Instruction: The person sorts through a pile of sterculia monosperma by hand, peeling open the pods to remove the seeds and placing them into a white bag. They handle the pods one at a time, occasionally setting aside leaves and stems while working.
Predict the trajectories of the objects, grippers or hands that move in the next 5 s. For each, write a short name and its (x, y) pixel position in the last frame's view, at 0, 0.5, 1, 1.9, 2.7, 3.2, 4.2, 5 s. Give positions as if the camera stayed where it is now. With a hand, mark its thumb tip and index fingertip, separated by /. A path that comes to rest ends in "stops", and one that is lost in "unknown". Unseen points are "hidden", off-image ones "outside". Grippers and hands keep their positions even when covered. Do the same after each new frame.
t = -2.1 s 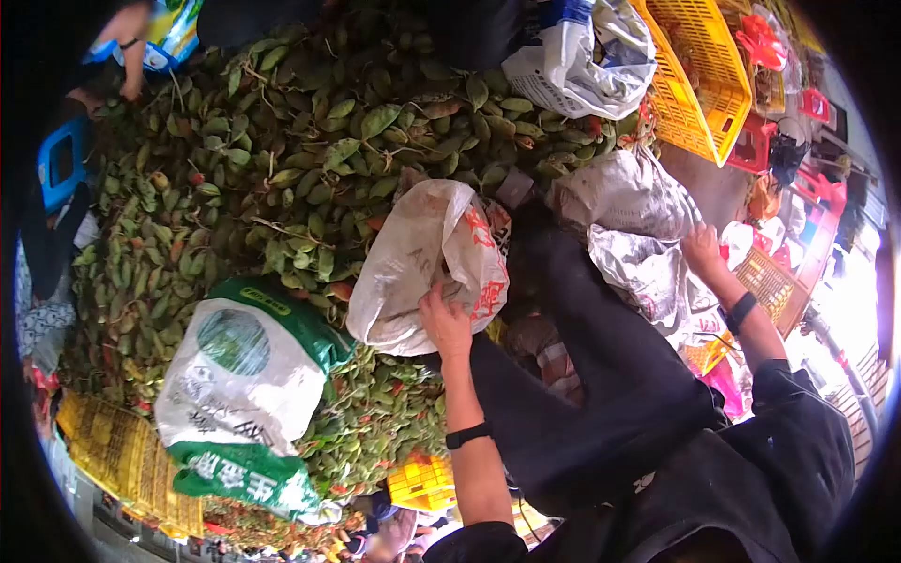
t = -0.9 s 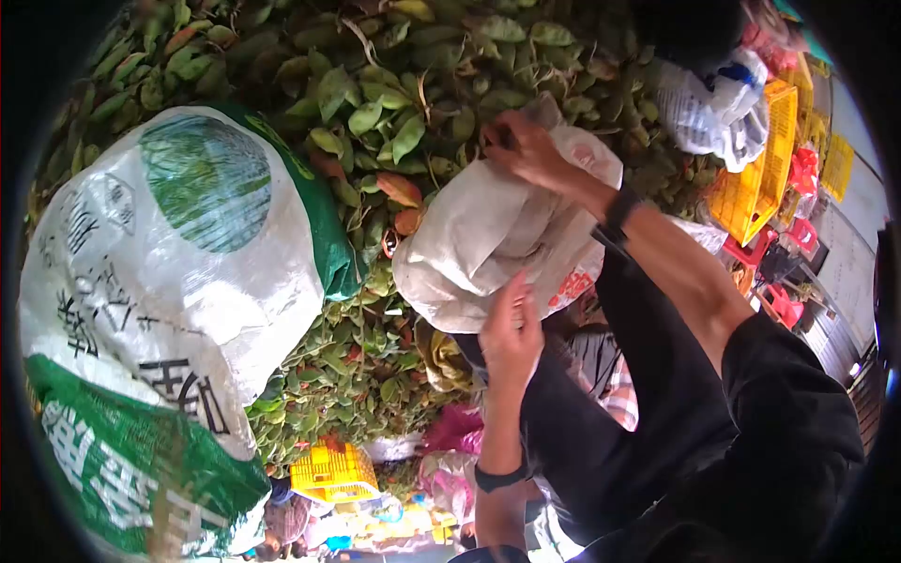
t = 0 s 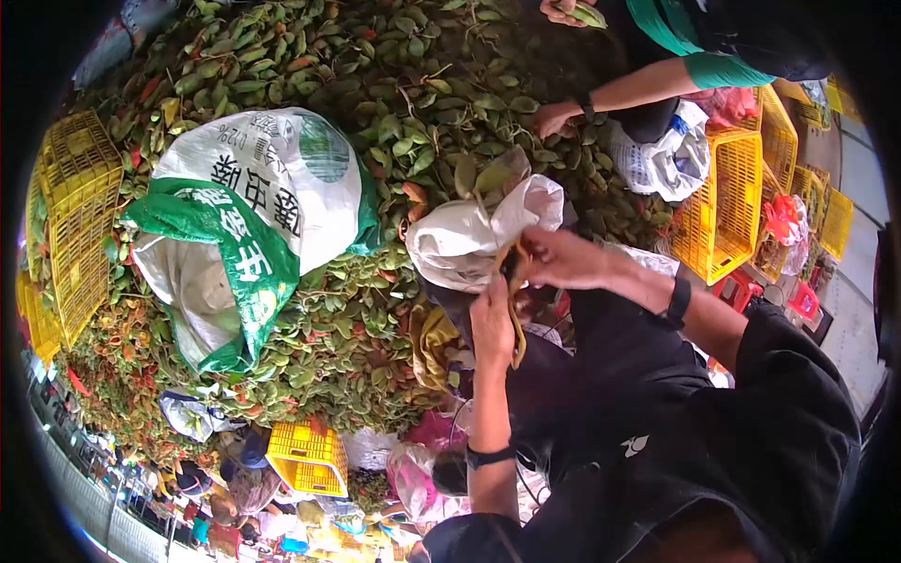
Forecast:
small white sack with red print: (481, 232) (481, 232) (481, 232) (489, 225) (484, 206) stops
twig with yellow and orange pods: (510, 274) (524, 316) (503, 331) (391, 322) (381, 318) (379, 386) (434, 260) (509, 342)
left hand: (495, 276)/(519, 285) (529, 331)/(515, 313) (498, 339)/(490, 321) (365, 322)/(373, 315) (365, 320)/(372, 314) (354, 397)/(364, 372) (430, 261)/(414, 262) (491, 341)/(491, 320)
right hand: (521, 277)/(519, 257) (535, 334)/(533, 296) (538, 327)/(521, 311) (514, 300)/(521, 288) (479, 219)/(468, 200) (451, 326)/(452, 273) (472, 261)/(473, 245) (441, 269)/(445, 287)

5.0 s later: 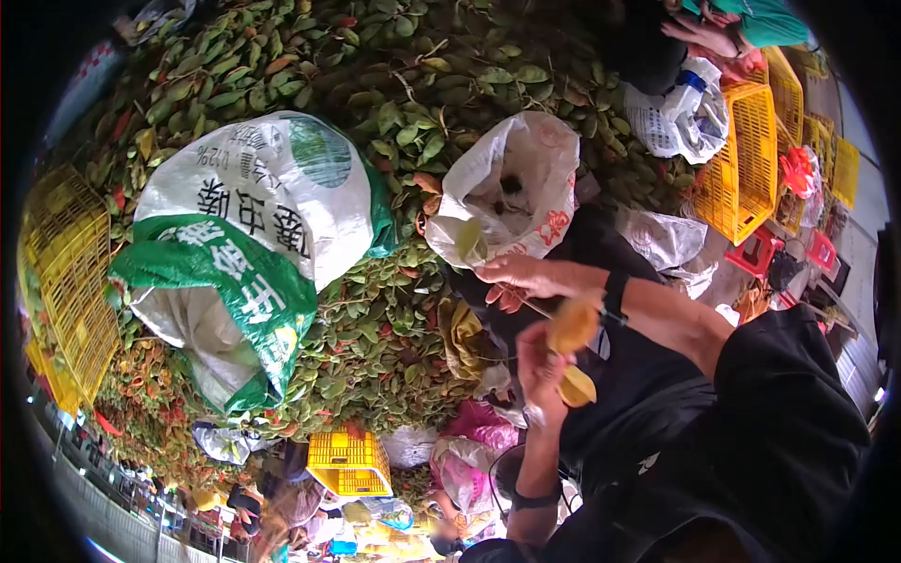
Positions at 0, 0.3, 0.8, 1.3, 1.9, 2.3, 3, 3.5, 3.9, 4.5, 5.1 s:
twig with yellow and orange pods: (563, 345) (514, 320) (521, 291) (534, 291) (534, 280) (526, 260) (519, 232) (516, 233) (499, 235) (505, 235) (498, 246)
single plump green pod: hidden (488, 279) (521, 261) (556, 272) (561, 303) (549, 284) (531, 254) (520, 254) (511, 253) (529, 236) (523, 244)
left hand: (552, 354)/(545, 327) (481, 324)/(513, 302) (538, 294)/(555, 288) (545, 308)/(569, 322) (539, 288)/(534, 291) (520, 256)/(520, 266) (517, 228)/(515, 241) (520, 229)/(516, 248) (481, 228)/(496, 248) (531, 249)/(523, 242) (512, 260)/(524, 258)
right hand: (476, 269)/(481, 286) (520, 333)/(504, 334) (564, 331)/(563, 335) (584, 227)/(556, 229) (542, 261)/(533, 254) (546, 257)/(537, 227) (522, 235)/(517, 209) (525, 231)/(520, 212) (522, 200)/(520, 180) (527, 238)/(516, 218) (516, 258)/(515, 230)

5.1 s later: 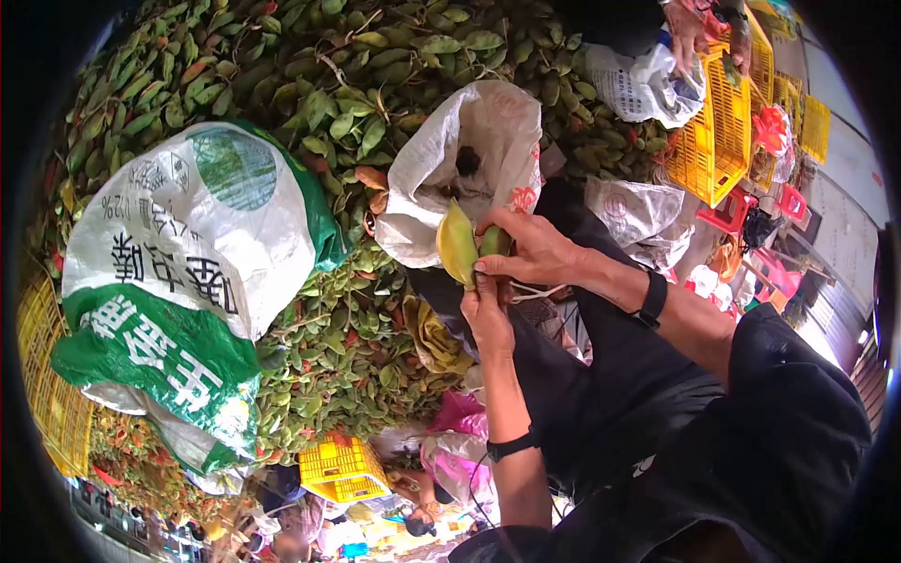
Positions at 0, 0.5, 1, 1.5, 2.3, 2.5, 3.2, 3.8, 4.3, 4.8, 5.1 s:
crumpled grey-white sack: (638, 221) (638, 221) (638, 221) (638, 221) (638, 221) (650, 231) (629, 229) (644, 230) (652, 209) stops
twig with yellow and orange pods: (462, 253) (452, 271) (457, 262) (444, 286) (402, 507) (364, 551) (604, 231) (645, 206) (644, 221) (687, 378) outside
single plump green pod: (493, 249) (486, 246) (477, 247) (487, 316) (762, 199) (718, 246) hidden hidden (778, 263) hidden hidden
left hand: (482, 269)/(496, 263) (490, 274)/(480, 256) (489, 263)/(498, 261) (430, 276)/(453, 270) outside/(358, 560) outside/(380, 530) (624, 244)/(603, 257) (660, 232)/(646, 237) (656, 258)/(627, 277) (710, 387)/(654, 372) unknown
right hand: (487, 271)/(482, 234) (487, 218)/(460, 208) (471, 238)/(465, 235) (465, 274)/(468, 284) (770, 166)/(755, 158) (714, 222)/(703, 216) (675, 239)/(676, 234) (671, 268)/(678, 246) (787, 253)/(785, 255) (863, 188)/(852, 166) (746, 419)/(741, 382)

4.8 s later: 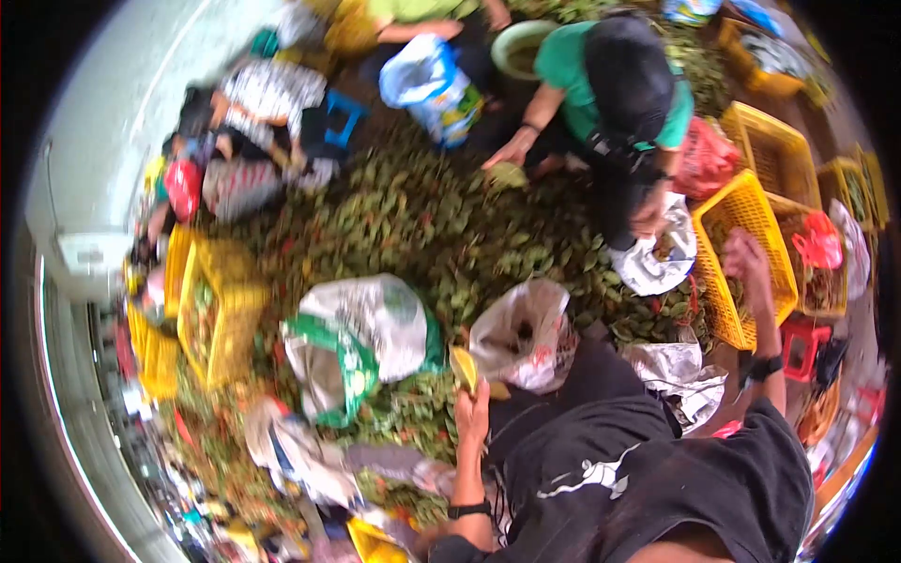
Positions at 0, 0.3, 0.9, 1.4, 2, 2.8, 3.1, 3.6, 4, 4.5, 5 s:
twig with yellow and orange pods: (467, 373) (389, 395) (301, 412) (283, 370) (306, 375) (337, 382) (337, 382) (337, 382) hidden hidden hidden
branch with cluster of green pods: hidden hidden hidden hidden (441, 295) (415, 314) (398, 346) (425, 381) (470, 389) (703, 415) hidden
left hand: (482, 384)/(478, 385) (393, 408)/(416, 390) (302, 423)/(313, 414) (288, 372)/(291, 370) (343, 378)/(347, 374) (440, 346)/(461, 337) (409, 344)/(425, 323) (405, 354)/(421, 339) (437, 360)/(439, 336) (703, 410)/(702, 374) (816, 109)/(770, 62)
right hand: (739, 245)/(733, 233) (509, 413)/(484, 377) (322, 445)/(316, 441) (366, 404)/(355, 398) (459, 295)/(466, 283) (455, 313)/(461, 314) (467, 349)/(473, 354) (486, 360)/(484, 365) (541, 384)/(532, 370) (701, 435)/(683, 431) (865, 192)/(847, 167)

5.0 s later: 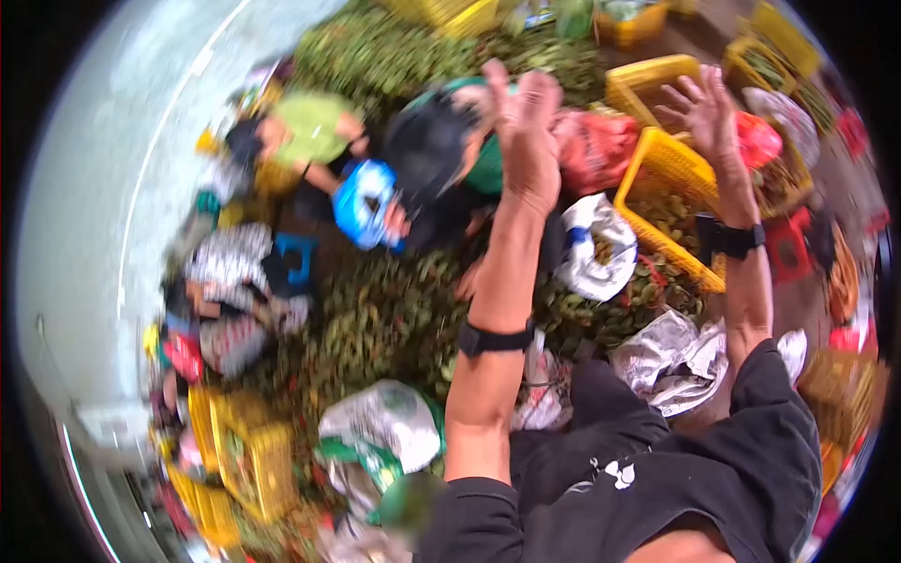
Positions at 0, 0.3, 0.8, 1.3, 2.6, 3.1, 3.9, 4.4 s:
sprig of green pods: hidden hidden (439, 368) (450, 360) outside hidden hidden hidden
red-orange pod pair: (469, 404) (469, 404) (469, 404) hidden hidden hidden (464, 414) (439, 426)
left hand: (548, 83)/(510, 69) (492, 392)/(484, 380) (451, 409)/(448, 405) (439, 361)/(442, 356) (512, 56)/(503, 48) (477, 413)/(478, 410) (445, 421)/(447, 413) (413, 438)/(422, 429)
right hand: (713, 78)/(687, 70) (525, 345)/(523, 344) (505, 415)/(504, 412) (522, 426)/(523, 423) (695, 338)/(684, 335) (555, 383)/(557, 383) (453, 406)/(454, 402) (409, 435)/(414, 423)

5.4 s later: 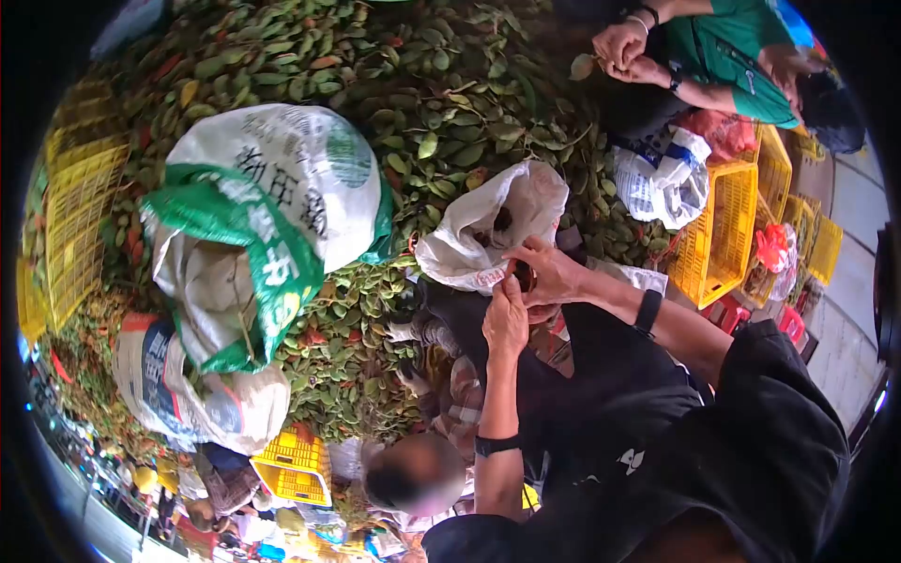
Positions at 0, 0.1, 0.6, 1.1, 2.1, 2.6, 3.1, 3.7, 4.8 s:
red-orange pod pair: (520, 279) (517, 267) (502, 264) (498, 254) (482, 247) (325, 348) (300, 317) hidden hidden
small green pod: hidden hidden hidden hidden hidden hidden hidden (427, 216) (528, 243)
left hand: (515, 276)/(508, 279) (513, 256)/(505, 265) (500, 257)/(492, 266) (499, 257)/(482, 248) (493, 252)/(466, 250) (372, 358)/(316, 385) (324, 303)/(294, 293) (440, 216)/(429, 216) (527, 267)/(517, 247)
right hand: (520, 297)/(510, 259) (512, 272)/(507, 244) (505, 254)/(509, 215) (519, 252)/(520, 237) (520, 249)/(516, 222) (533, 276)/(535, 271) (488, 232)/(476, 209) (515, 252)/(505, 233) (521, 246)/(518, 250)

